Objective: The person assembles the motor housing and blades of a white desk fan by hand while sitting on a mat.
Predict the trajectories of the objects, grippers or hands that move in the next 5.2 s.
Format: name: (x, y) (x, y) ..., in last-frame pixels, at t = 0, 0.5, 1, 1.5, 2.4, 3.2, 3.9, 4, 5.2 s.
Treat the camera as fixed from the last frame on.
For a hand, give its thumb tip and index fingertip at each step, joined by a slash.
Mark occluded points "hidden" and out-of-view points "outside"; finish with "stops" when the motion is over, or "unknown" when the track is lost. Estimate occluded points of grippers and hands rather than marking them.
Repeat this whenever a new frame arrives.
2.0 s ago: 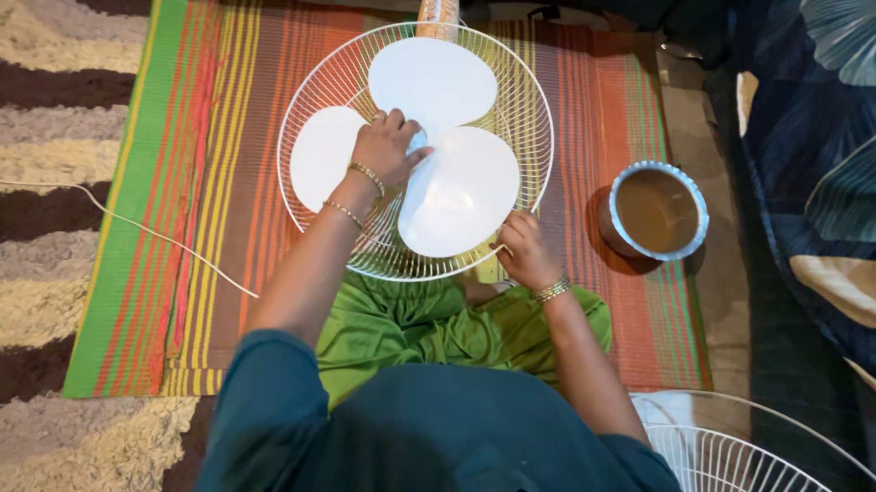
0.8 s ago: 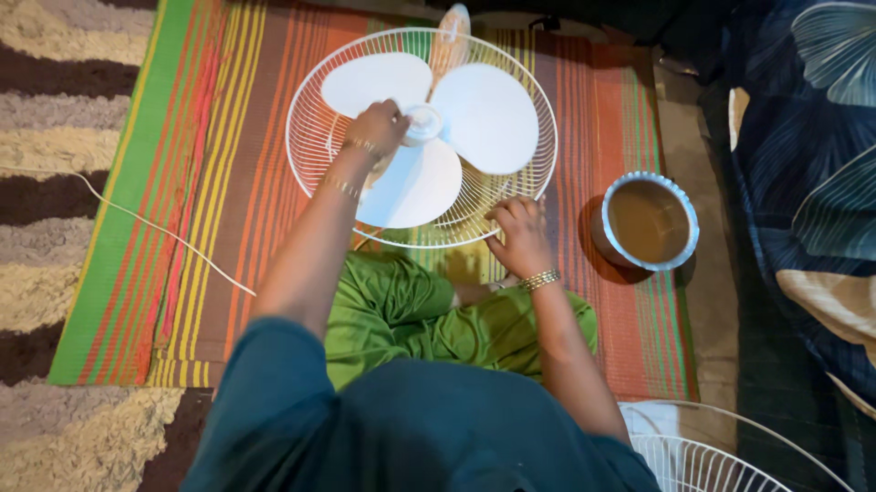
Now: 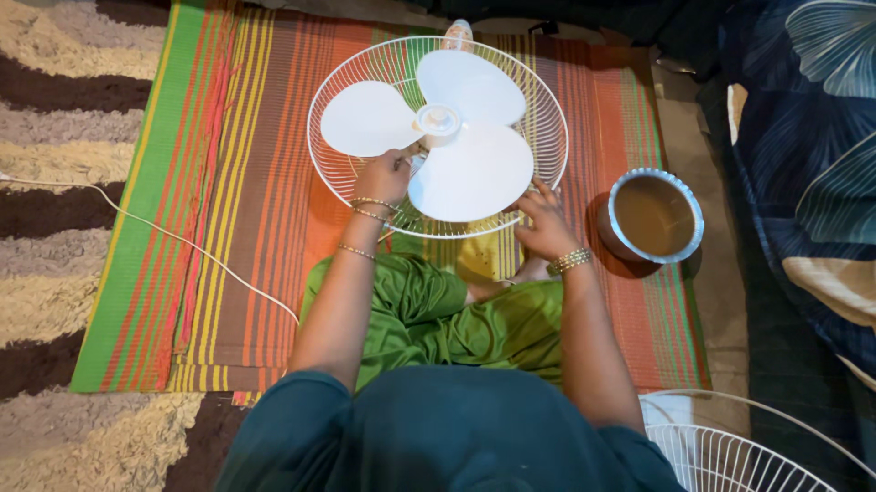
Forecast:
white desk fan: (438, 133) (438, 136) (449, 142) (435, 150) (454, 143) (457, 132) (444, 124) (442, 123) (468, 139)
left hand: (405, 161)/(403, 156) (413, 178)/(408, 168) (438, 218)/(422, 196) (386, 221)/(371, 202) (423, 236)/(392, 212) (427, 232)/(404, 206) (396, 214)/(378, 190) (398, 210)/(389, 191) (438, 237)/(418, 204)
right hand: (518, 228)/(509, 210) (509, 242)/(505, 221) (487, 270)/(489, 224) (501, 247)/(504, 232) (570, 225)/(577, 218) (433, 133)/(468, 114) (460, 177)/(462, 174) (429, 196)/(419, 189) (418, 176)/(433, 143)

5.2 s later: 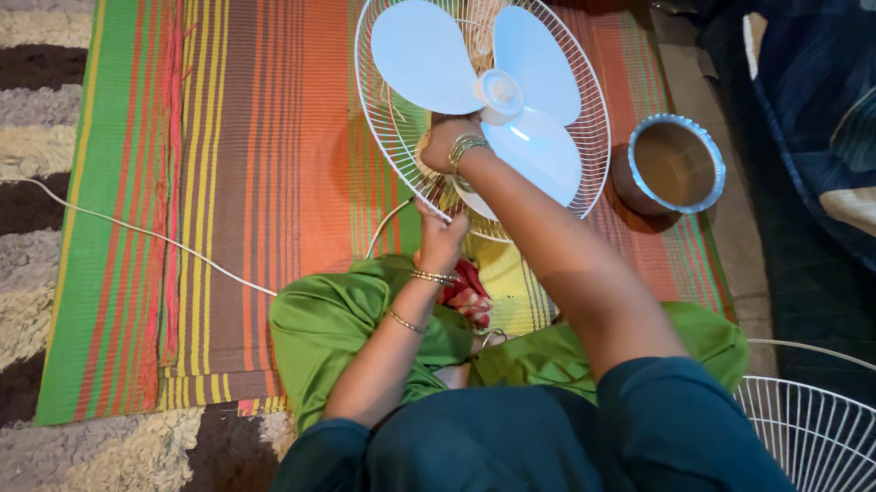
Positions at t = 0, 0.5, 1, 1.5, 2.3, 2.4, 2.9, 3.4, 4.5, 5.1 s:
white desk fan: (486, 101) (485, 102) (488, 116) (482, 142) (497, 154) (497, 152) (530, 177) (527, 191) (520, 199) (550, 213)
left hand: (462, 217)/(434, 182) (452, 222)/(411, 193) (440, 225)/(382, 200) (394, 243)/(357, 205) (426, 220)/(408, 165) (436, 212)/(401, 162) (514, 197)/(440, 150) (507, 229)/(500, 200) (516, 234)/(509, 228) (530, 306)/(528, 271)
right hand: (430, 150)/(442, 110) (400, 140)/(430, 98) (504, 126)/(506, 118) (613, 194)/(638, 176) (590, 213)/(600, 188) (590, 209)/(599, 186) (583, 193)/(565, 187) (557, 207)/(549, 213) (566, 215)/(580, 209) (544, 229)/(575, 180)

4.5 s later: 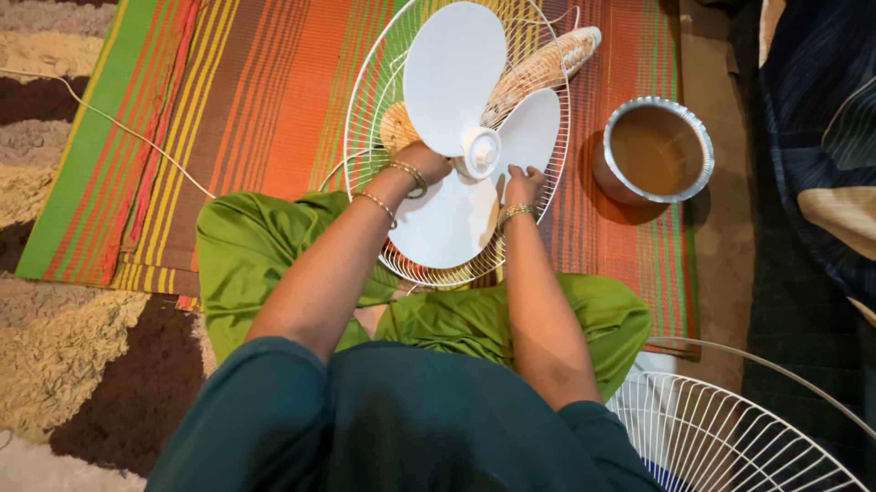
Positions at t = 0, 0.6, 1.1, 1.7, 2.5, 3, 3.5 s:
white desk fan: (463, 141) (466, 139) (467, 132) (466, 44) (468, 109) (479, 136) (472, 127)
left hand: (446, 167)/(445, 163) (425, 215)/(429, 182) (375, 182)/(361, 129) (488, 93)/(546, 31) (558, 176)/(618, 128) (456, 107)/(435, 38) (414, 27)/outside
right hand: (510, 168)/(530, 168) (469, 162)/(505, 121) (455, 157)/(511, 128) (431, 137)/(487, 111) (580, 132)/(565, 129) (540, 122)/(539, 113) (487, 161)/(492, 136)

